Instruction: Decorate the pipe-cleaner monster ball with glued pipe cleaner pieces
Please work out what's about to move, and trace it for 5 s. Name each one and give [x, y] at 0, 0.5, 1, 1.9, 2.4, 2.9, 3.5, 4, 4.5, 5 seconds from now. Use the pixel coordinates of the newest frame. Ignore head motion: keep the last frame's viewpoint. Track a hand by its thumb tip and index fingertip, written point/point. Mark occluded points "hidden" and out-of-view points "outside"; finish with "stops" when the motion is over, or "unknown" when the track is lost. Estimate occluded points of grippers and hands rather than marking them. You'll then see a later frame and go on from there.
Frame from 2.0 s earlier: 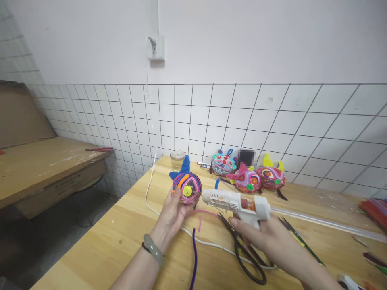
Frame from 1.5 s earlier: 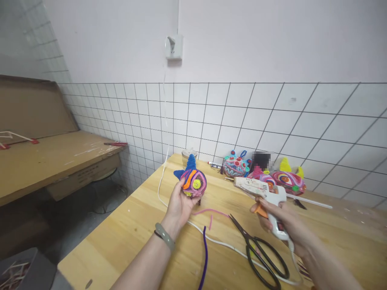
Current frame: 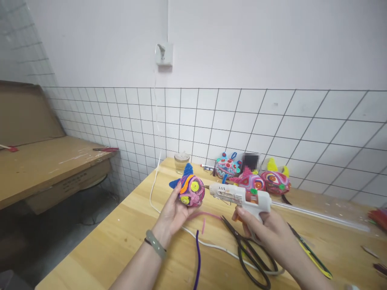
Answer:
white hot glue gun with orange trigger: [243, 199] [243, 200] [243, 201] [243, 202] [243, 204] [251, 196] [250, 210] stops
purple pipe cleaner: [199, 259] [199, 259] [199, 259] [199, 259] [199, 259] [199, 259] [199, 259] [219, 262] [244, 236] [223, 210]
left hand: [182, 183]/[188, 181] [183, 183]/[191, 181] [183, 184]/[192, 182] [183, 184]/[191, 182] [183, 184]/[191, 183] [180, 183]/[187, 181] [180, 182]/[184, 180] [184, 184]/[187, 182] [187, 187]/[192, 186] [191, 190]/[196, 189]
right hand: [237, 208]/[237, 222] [236, 209]/[240, 223] [237, 211]/[250, 233] [238, 212]/[246, 230] [238, 214]/[244, 230] [247, 194]/[241, 206] [214, 228]/[220, 244] [219, 242]/[213, 250] [230, 213]/[224, 208] [229, 212]/[223, 215]

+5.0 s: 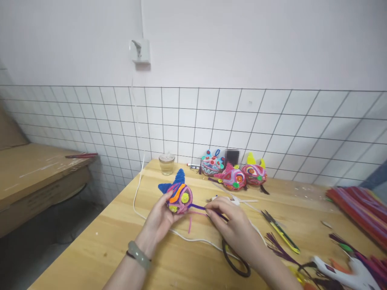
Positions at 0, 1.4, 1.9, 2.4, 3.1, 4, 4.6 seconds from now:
striped pipe-cleaner monster ball with blue horns: [180, 198] [184, 201] [188, 202] stops
purple pipe cleaner: [204, 209] [211, 203] [208, 200] [207, 200] [203, 202] [195, 202] [193, 204]
left hand: [175, 192]/[180, 190] [180, 194]/[186, 192] [184, 197]/[187, 192] [188, 199]/[189, 194] [189, 199]/[180, 191] [189, 198]/[182, 190] [188, 198]/[182, 194]
right hand: [211, 209]/[206, 214] [212, 206]/[208, 210] [214, 206]/[208, 207] [214, 208]/[207, 207] [212, 213]/[204, 208] [205, 216]/[194, 208] [202, 215]/[193, 212]

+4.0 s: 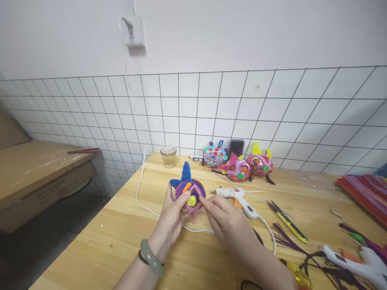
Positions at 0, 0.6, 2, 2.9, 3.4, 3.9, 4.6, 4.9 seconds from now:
purple pipe cleaner: [199, 197] [199, 199] [213, 215] [215, 216] [214, 215] [214, 214] [213, 217] [213, 218]
left hand: [192, 191]/[185, 183] [191, 191]/[185, 187] [190, 191]/[182, 187] [191, 196]/[184, 190] [190, 195]/[184, 186] [191, 197]/[184, 189] [191, 197]/[186, 192] [191, 198]/[185, 192]

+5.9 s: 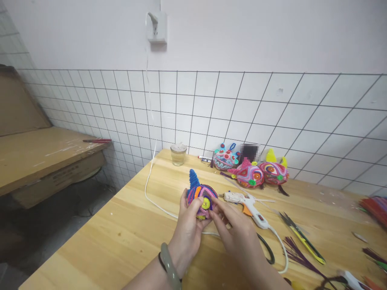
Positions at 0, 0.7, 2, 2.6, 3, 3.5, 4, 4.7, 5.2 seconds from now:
purple pipe cleaner: [212, 202] [211, 204] [216, 224] [221, 233] stops
left hand: [203, 198]/[193, 187] [205, 200]/[194, 189] [202, 199]/[194, 190] [203, 198]/[198, 191] stops
right hand: [214, 212]/[210, 200] [214, 212]/[207, 201] [215, 211]/[211, 199] [212, 207]/[219, 199] [212, 207]/[221, 202] stops

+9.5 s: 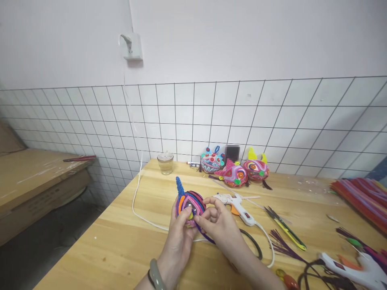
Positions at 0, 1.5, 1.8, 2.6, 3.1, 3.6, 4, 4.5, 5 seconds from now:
purple pipe cleaner: [205, 234] [209, 235] [211, 236] [219, 230] [218, 227] [211, 230] [206, 234] [204, 235] [201, 234]
left hand: [191, 206]/[191, 200] [187, 202]/[188, 198] [186, 200]/[189, 194] [188, 201]/[187, 200] [188, 200]/[189, 202] [185, 199]/[183, 191] [192, 203]/[181, 192] [190, 202]/[184, 196] [187, 203]/[184, 199]
right hand: [194, 215]/[203, 204] [196, 213]/[204, 200] [197, 211]/[205, 199] [208, 204]/[210, 195] [207, 204]/[208, 197] [200, 208]/[206, 196] [195, 211]/[204, 199] [193, 214]/[202, 200] [191, 217]/[199, 202]

